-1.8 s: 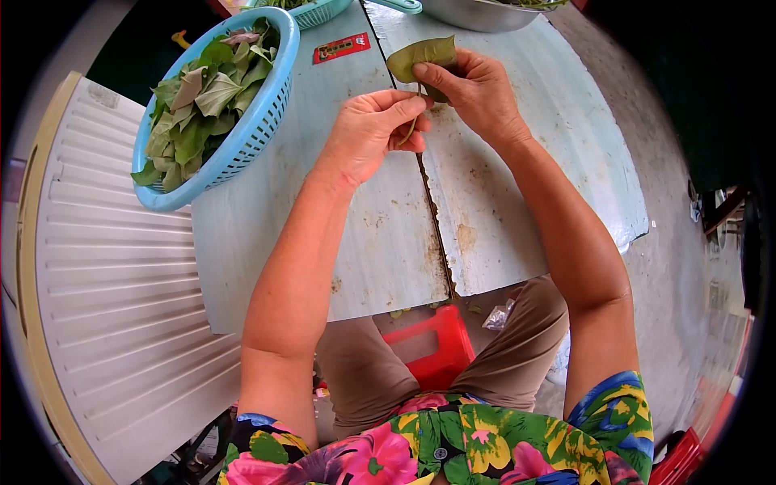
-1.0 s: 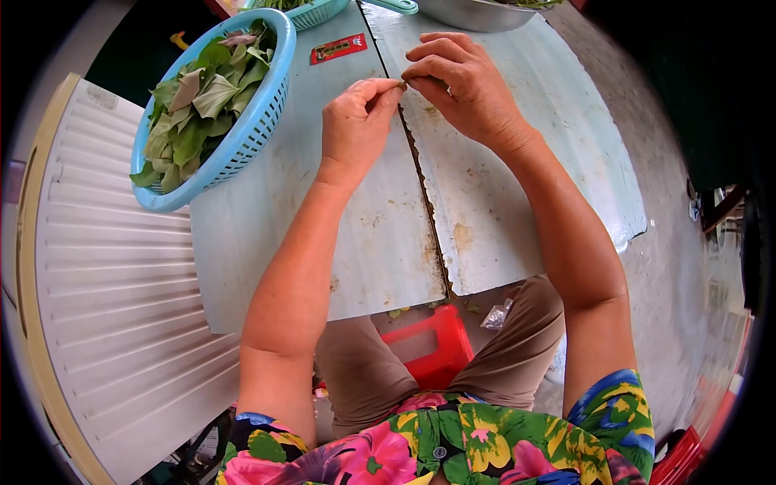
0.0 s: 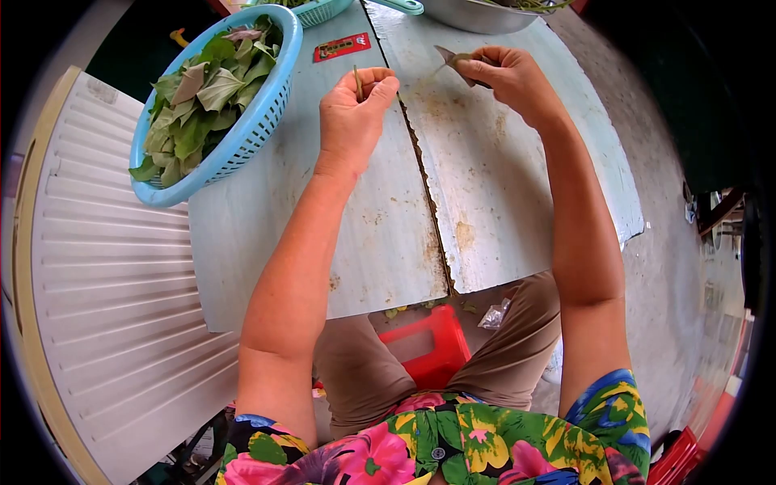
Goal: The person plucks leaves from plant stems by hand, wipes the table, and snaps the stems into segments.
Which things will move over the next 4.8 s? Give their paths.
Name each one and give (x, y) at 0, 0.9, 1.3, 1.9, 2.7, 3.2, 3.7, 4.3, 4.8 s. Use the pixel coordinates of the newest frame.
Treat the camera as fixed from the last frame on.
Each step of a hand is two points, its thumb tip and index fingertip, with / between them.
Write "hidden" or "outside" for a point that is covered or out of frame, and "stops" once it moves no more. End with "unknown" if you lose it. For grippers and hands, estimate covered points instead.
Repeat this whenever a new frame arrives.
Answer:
pale gray-green leaf with stalk: (458, 63) (422, 112) (415, 123) (417, 124) (465, 75) (453, 83) (458, 66) (468, 63) (157, 48)
left hand: (390, 78)/(391, 78) (388, 67)/(407, 76) (410, 81)/(412, 82) (391, 74)/(395, 79) (393, 74)/(405, 86) (406, 89)/(412, 104) (406, 91)/(411, 98) (376, 80)/(385, 96) (373, 78)/(389, 97)
right hand: (461, 63)/(463, 68) (424, 81)/(434, 97) (415, 89)/(423, 106) (410, 95)/(414, 100) (464, 48)/(453, 59) (418, 80)/(413, 84) (458, 36)/(448, 52) (480, 21)/(461, 36) (147, 13)/(166, 16)

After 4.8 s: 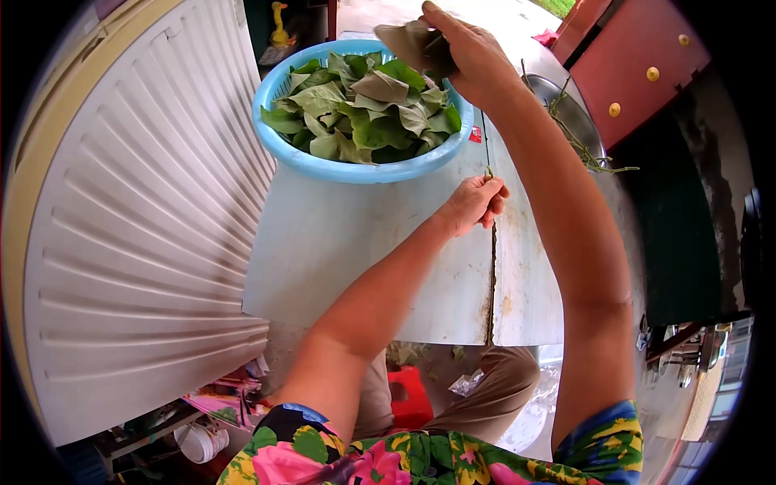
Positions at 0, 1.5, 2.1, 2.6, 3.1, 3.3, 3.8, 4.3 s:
turquoise colander with handle: hidden (554, 209) (508, 252) (516, 287) stops
bunch of green stems: hidden (569, 220) (530, 279) (517, 293) (534, 293) (539, 296) (511, 273) (542, 296)
left hand: (500, 179)/(502, 197) (473, 202)/(478, 211) (405, 292)/(415, 302) (523, 244)/(506, 226) (527, 333)/(567, 285) (513, 317)/(553, 280) (517, 233)/(522, 203) (517, 324)/(571, 280)
right hand: (429, 12)/(422, 24) (605, 312)/(599, 311) (568, 353)/(554, 351) (538, 405)/(521, 400) (535, 410)/(520, 401) (538, 409)/(522, 399) stops

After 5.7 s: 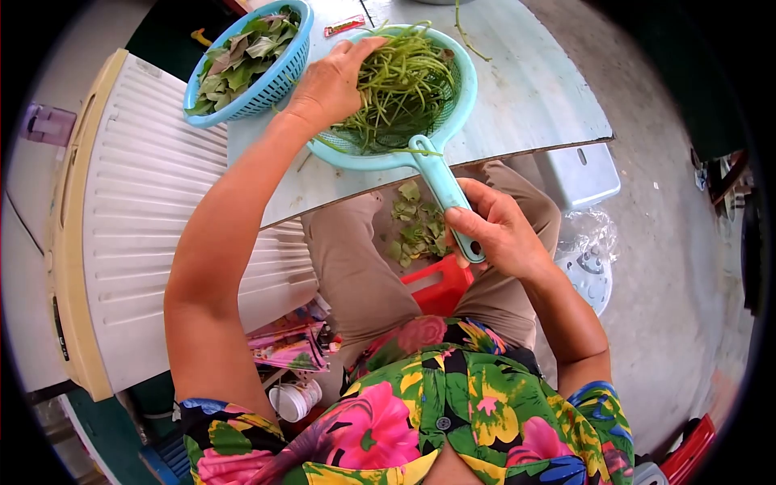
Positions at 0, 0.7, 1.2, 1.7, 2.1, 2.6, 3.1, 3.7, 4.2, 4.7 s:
turquoise colander with handle: (390, 99) (389, 101) (395, 103) (441, 93) (470, 100) (484, 104) (497, 99) (483, 102) (480, 98) (503, 78)
bunch of green stems: (395, 85) (369, 83) (377, 79) (383, 33) (380, 18) (370, 46) (360, 48) (360, 48) (360, 48) (368, 38)
left hand: (355, 84)/(380, 41) (350, 62)/(339, 18) (353, 65)/(328, 31) (358, 25)/(338, 2) (359, 7)/outside (374, 38)/(349, 31) (327, 131)/(299, 115) (491, 112)/(476, 37) (470, 105)/(488, 73) (378, 0)/outside
right hand: (448, 209)/(434, 194) (464, 207)/(451, 200) (477, 192)/(468, 177) (524, 195)/(511, 178) (563, 207)/(548, 187) (578, 215)/(562, 193) (582, 201)/(569, 181) (565, 210)/(550, 192) (565, 208)/(549, 188) (578, 186)/(563, 167)

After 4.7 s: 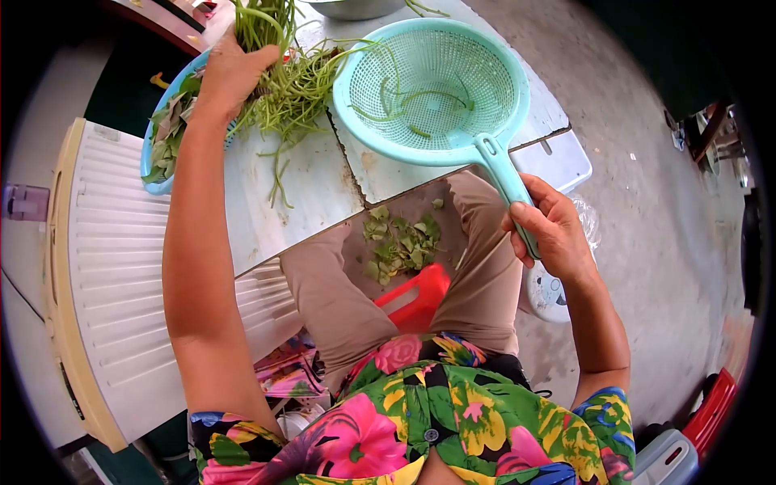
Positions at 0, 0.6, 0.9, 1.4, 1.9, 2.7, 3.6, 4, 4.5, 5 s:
turquoise colander with handle: (430, 92) (385, 34) outside (483, 50) stops
bunch of green stems: (289, 80) (298, 114) stops
long green stem: (278, 179) (278, 179) (278, 179) (278, 179) (278, 179) (323, 131) (362, 252) (378, 295) (381, 301) (237, 228)
left hand: (276, 47)/(270, 23) (304, 141)/(282, 99) (300, 138)/(280, 104) (274, 155)/(259, 121) (290, 201)/(287, 191) (271, 227)/(260, 212) (343, 261)/(345, 251) (351, 275)/(357, 263) (333, 262)/(344, 251) (189, 254)/(191, 246)
right hand: (517, 204)/(501, 182) (458, 192)/(442, 150) (489, 134)/(492, 101) (538, 136)/(513, 135) (415, 229)/(413, 230) (359, 113)/(359, 127) (390, 239)/(381, 233) (381, 251)/(377, 248) (359, 262)/(362, 273) (431, 238)/(430, 250)

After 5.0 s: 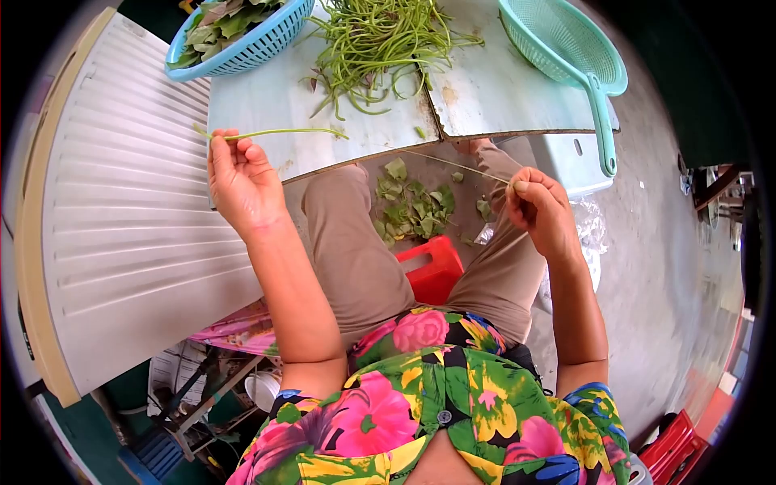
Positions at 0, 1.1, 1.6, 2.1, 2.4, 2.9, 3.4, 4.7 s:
long green stem: (274, 132) outside hidden hidden hidden hidden hidden (556, 41)
short green stem: hidden hidden hidden (377, 57) (394, 70) (539, 61) hidden hidden
left hand: (215, 139)/(221, 131) (385, 63)/(386, 49) (364, 41)/(363, 32) (354, 31)/(361, 30) (368, 44)/(377, 41) (354, 65)/(368, 62) (382, 51)/(377, 36) (427, 120)/(425, 116)
right hand: (520, 181)/(516, 194) (583, 17)/(578, 6) (557, 49)/(558, 36) (432, 86)/(418, 104) (417, 81)/(410, 101) (560, 61)/(549, 77) (619, 47)/(620, 43) (532, 87)/(525, 74)

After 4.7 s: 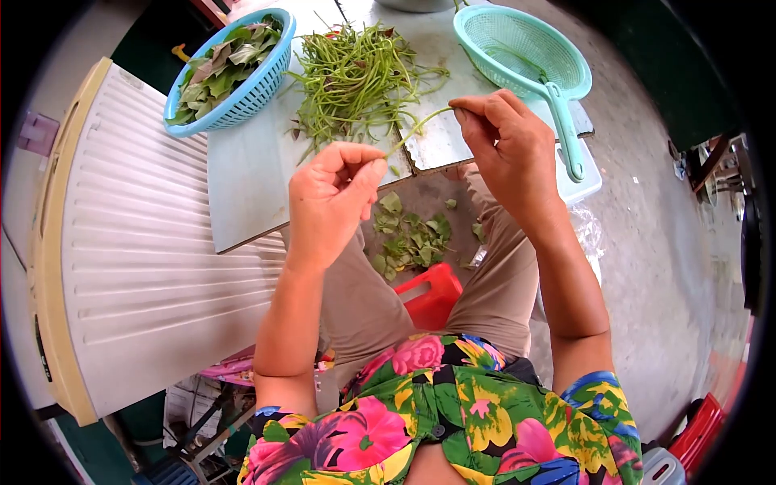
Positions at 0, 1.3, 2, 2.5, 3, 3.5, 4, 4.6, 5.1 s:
thin green stem: (416, 127) (358, 159) (437, 166) hidden hidden hidden hidden hidden hidden
green stem: hidden hidden hidden hidden (379, 74) (428, 161) (393, 155) (415, 170) (408, 183)
left hand: (380, 165)/(380, 161) (345, 120)/(363, 108) (429, 180)/(432, 175) (410, 77)/(391, 83) (381, 114)/(387, 116) (399, 223)/(397, 209) (399, 172)/(393, 169) (405, 179)/(409, 164) (400, 184)/(406, 164)
right hand: (473, 115)/(464, 104) (422, 171)/(425, 184) (453, 167)/(450, 156) (555, 47)/(556, 32) (419, 141)/(416, 133) (430, 132)/(416, 144) (409, 199)/(412, 185) (434, 170)/(439, 179) (422, 175)/(426, 189)

